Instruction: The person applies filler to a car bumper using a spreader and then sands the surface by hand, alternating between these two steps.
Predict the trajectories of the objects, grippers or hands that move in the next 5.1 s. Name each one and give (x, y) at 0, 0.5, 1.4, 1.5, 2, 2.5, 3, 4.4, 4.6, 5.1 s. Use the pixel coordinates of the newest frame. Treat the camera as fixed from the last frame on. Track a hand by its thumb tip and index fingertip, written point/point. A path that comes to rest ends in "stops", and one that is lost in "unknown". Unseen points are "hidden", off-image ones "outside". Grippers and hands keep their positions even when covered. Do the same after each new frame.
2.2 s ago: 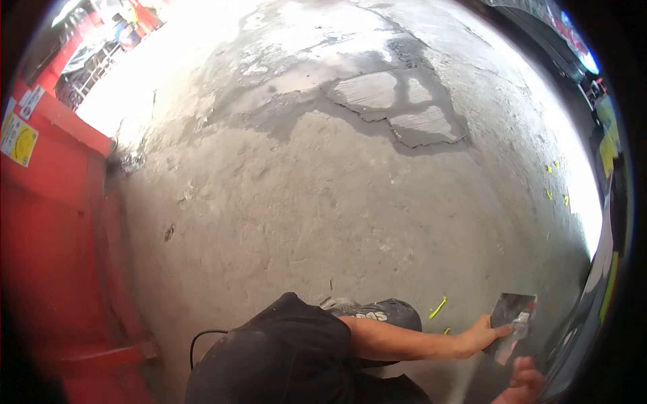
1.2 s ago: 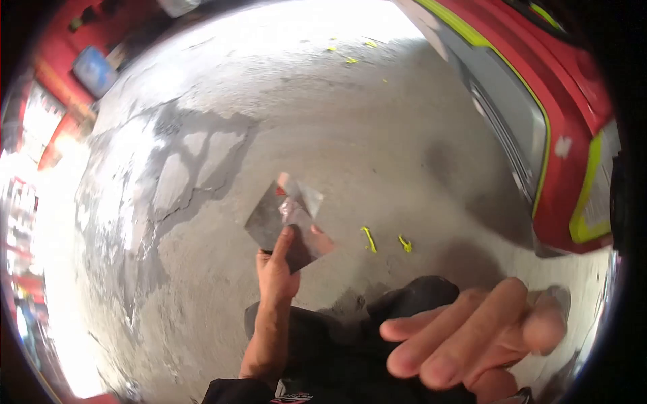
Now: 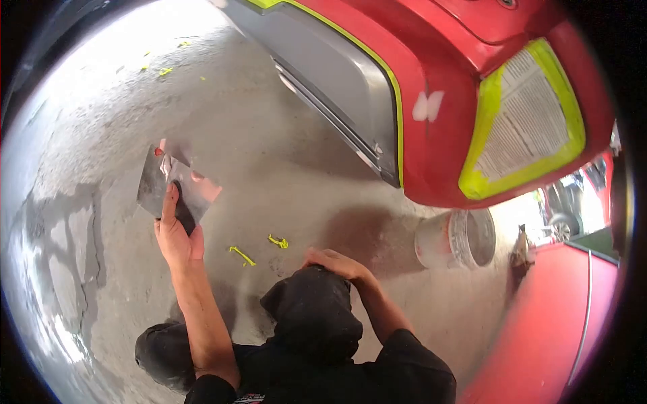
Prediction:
large metal mixing plate with pink filler: (174, 189) (146, 196) (94, 127) (108, 112) (135, 82) (152, 59) (160, 47) (167, 71) (160, 65) (163, 68)
small metal filler spreader: (182, 172) (173, 186) (144, 111) (159, 103) (192, 122) (198, 81) (177, 63) (237, 64) (226, 62) (268, 83)
left hand: (170, 188)/(173, 177) (145, 208)/(152, 198) (98, 128)/(100, 128) (113, 112)/(115, 113) (135, 83)/(137, 84) (150, 60)/(155, 57) (155, 48)/(161, 51) (163, 70)/(171, 69) (156, 64)/(164, 63) (158, 66)/(165, 64)
right hand: (308, 257)/(304, 269) (181, 193)/(176, 190) (146, 134)/(132, 122) (159, 125)/(146, 113) (188, 138)/(177, 131) (197, 93)/(187, 80) (158, 86)/(162, 69) (240, 77)/(278, 44) (224, 83)/(247, 41) (258, 100)/(257, 60)

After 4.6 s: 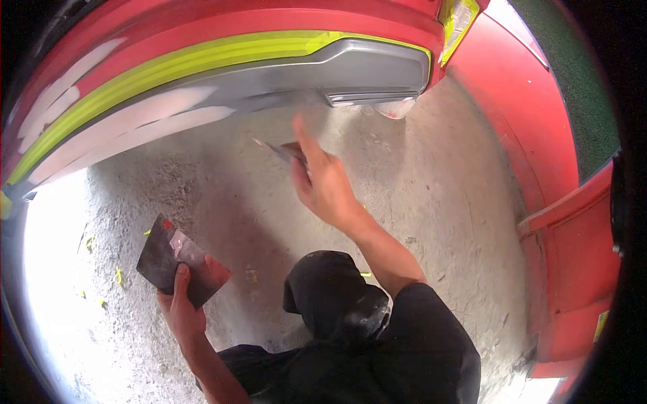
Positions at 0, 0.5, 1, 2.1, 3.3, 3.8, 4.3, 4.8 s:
large metal mixing plate with pink filler: (181, 263) (181, 261) (182, 258) (183, 255) (174, 257) (151, 266) (155, 263) (160, 253)
small metal filler spreader: (285, 154) (345, 127) (346, 115) (344, 116) (246, 230) (230, 231) (352, 134) (391, 82)
left hand: (181, 267)/(175, 257) (180, 265)/(171, 258) (182, 263)/(177, 252) (184, 259)/(177, 249) (172, 262)/(168, 251) (159, 272)/(161, 263) (153, 268)/(152, 258) (159, 258)/(156, 248)
right hand: (299, 170)/(302, 113) (333, 149)/(323, 120) (327, 133)/(314, 112) (320, 135)/(312, 109) (257, 260)/(228, 245) (254, 258)/(210, 264) (357, 173)/(332, 129) (382, 109)/(360, 62)

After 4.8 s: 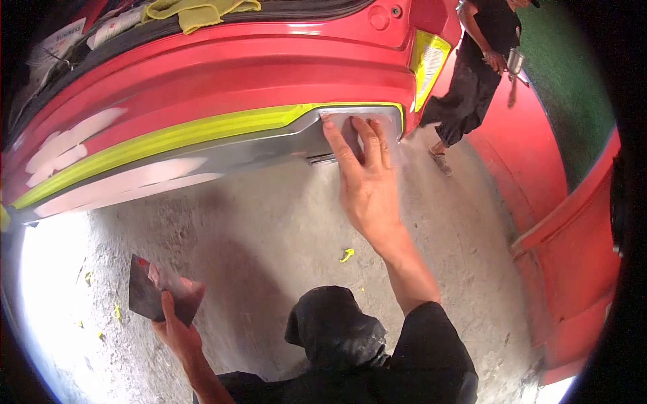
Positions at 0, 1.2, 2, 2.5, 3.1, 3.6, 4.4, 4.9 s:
right hand: (352, 164)/(330, 127) (346, 163)/(329, 131) (340, 159)/(327, 128) (341, 160)/(326, 130) (340, 162)/(328, 131) (348, 159)/(332, 124) (344, 170)/(330, 138) (340, 164)/(331, 130)

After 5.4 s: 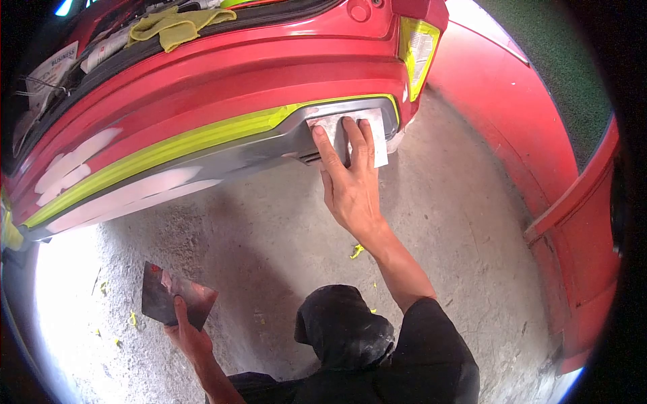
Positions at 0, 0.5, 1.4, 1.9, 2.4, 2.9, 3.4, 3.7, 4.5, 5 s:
large metal mixing plate with pink filler: (176, 296) (177, 295) (186, 305) (170, 312) (154, 313) (153, 319) (151, 316) (135, 324) (180, 393) (153, 398)
small metal filler spreader: (348, 139) (346, 137) (244, 284) (194, 310) (250, 280) (211, 280) (216, 293) (185, 283) (74, 233) (28, 164)
left hand: (176, 301)/(172, 293) (177, 301)/(175, 293) (193, 311)/(199, 308) (173, 318)/(177, 309) (154, 320)/(154, 309) (158, 322)/(159, 315) (155, 320)/(153, 313) (136, 323)/(136, 318) (193, 382)/(202, 388) outside
right hand: (328, 165)/(316, 133) (328, 162)/(316, 131) (260, 312)/(221, 305) (228, 333)/(193, 321) (261, 295)/(232, 293) (235, 294)/(195, 301) (232, 308)/(202, 313) (206, 292)/(182, 291) (88, 214)/(92, 223) (38, 154)/(44, 166)

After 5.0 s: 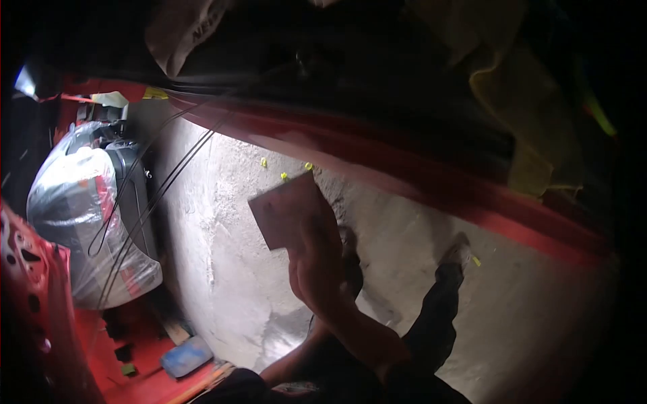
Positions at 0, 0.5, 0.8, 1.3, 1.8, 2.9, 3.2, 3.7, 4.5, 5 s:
large metal mixing plate with pink filler: (330, 275) (310, 274) (310, 274) (307, 275) (304, 276) (303, 276) (302, 275) (302, 274) (300, 273) (291, 262)
small metal filler spreader: (286, 210) (267, 170) (275, 164) (269, 148) (272, 149) (270, 157) (271, 147) (273, 154) (264, 158) (362, 256)
left hand: (345, 295)/(344, 295) (317, 282)/(315, 281) (309, 291)/(307, 290) (305, 292)/(303, 291) (306, 286)/(304, 287) (306, 287)/(305, 288) (306, 290)/(306, 291) (306, 292)/(307, 292) (304, 288)/(306, 288) (296, 273)/(298, 275)
right hand: (310, 218)/(304, 192) (276, 178)/(296, 154) (287, 168)/(305, 148) (274, 147)/(308, 132) (279, 154)/(305, 138) (275, 162)/(297, 142) (278, 149)/(306, 131) (280, 161)/(304, 143) (267, 166)/(299, 148) (372, 265)/(386, 251)

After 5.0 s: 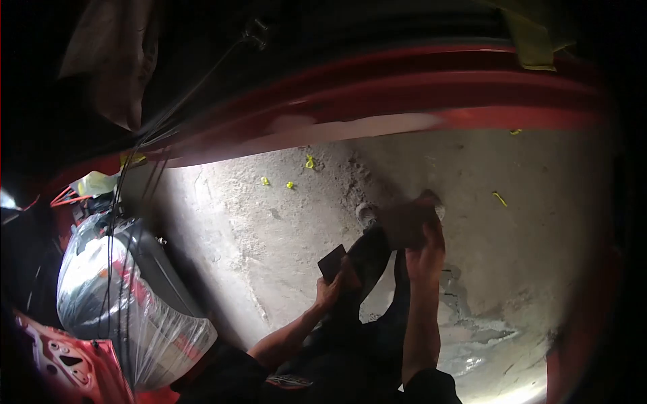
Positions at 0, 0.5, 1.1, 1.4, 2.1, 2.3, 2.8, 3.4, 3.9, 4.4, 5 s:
large metal mixing plate with pink filler: (335, 264) (364, 227) (314, 202) (282, 211) (253, 205) (254, 218) (267, 225) (265, 203) (269, 201) (274, 200) (277, 195)
small metal filler spreader: (406, 222) (432, 197) (359, 184) (350, 205) (331, 185) (309, 174) (295, 189) (295, 211) (287, 223) (289, 221) (312, 209)
left hand: (344, 272)/(346, 274) (365, 231)/(363, 231) (313, 207)/(317, 201) (278, 217)/(283, 213) (252, 209)/(253, 206) (253, 223)/(253, 216) (265, 229)/(265, 223) (264, 207)/(265, 197) (266, 204)/(277, 205) (266, 202)/(278, 201) (270, 197)/(278, 199)
right hand: (421, 227)/(428, 206) (430, 201)/(430, 190) (364, 193)/(360, 183) (351, 211)/(350, 200) (330, 182)/(333, 169) (311, 171)/(326, 166) (298, 187)/(292, 174) (300, 217)/(288, 212) (295, 226)/(281, 223) (293, 221)/(280, 217) (311, 209)/(315, 200)

